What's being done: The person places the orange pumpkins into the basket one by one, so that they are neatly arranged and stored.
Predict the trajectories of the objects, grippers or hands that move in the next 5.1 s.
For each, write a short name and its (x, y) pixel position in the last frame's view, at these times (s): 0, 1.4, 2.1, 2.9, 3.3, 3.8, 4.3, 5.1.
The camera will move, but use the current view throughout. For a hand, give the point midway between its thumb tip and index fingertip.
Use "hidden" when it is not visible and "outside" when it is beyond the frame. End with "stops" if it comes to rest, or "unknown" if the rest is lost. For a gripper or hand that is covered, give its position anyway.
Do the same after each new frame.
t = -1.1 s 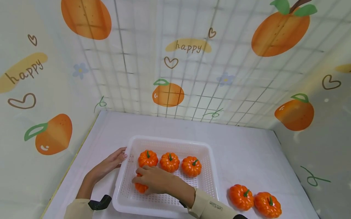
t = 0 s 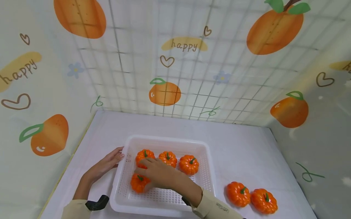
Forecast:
small orange pumpkin: (238, 194) (238, 194) (236, 192) (238, 192) (239, 186) (237, 174) (228, 162) (200, 155)
right hand: (152, 179) (237, 166) (241, 184) (242, 186) (243, 180) (242, 169) (233, 158) (207, 154)

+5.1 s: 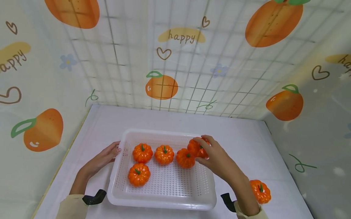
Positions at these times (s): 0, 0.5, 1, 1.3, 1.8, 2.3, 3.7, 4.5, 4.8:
small orange pumpkin: (198, 149) (181, 154) (167, 166) (163, 170) (161, 174) (160, 176) (164, 175) stops
right hand: (204, 148) (189, 155) (175, 167) (172, 170) (170, 175) (169, 176) (172, 168) (200, 154) (219, 152)

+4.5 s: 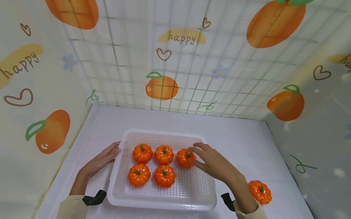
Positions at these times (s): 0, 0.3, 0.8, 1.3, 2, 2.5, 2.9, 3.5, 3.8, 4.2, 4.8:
small orange pumpkin: (259, 192) (259, 192) (259, 192) (259, 192) (256, 190) (255, 188) (250, 177) (238, 163) (229, 156) (211, 149) (189, 154)
right hand: (201, 155) (220, 154) (253, 168) (264, 177) (260, 182) (259, 180) (255, 169) (243, 157) (235, 151) (217, 146) (196, 153)

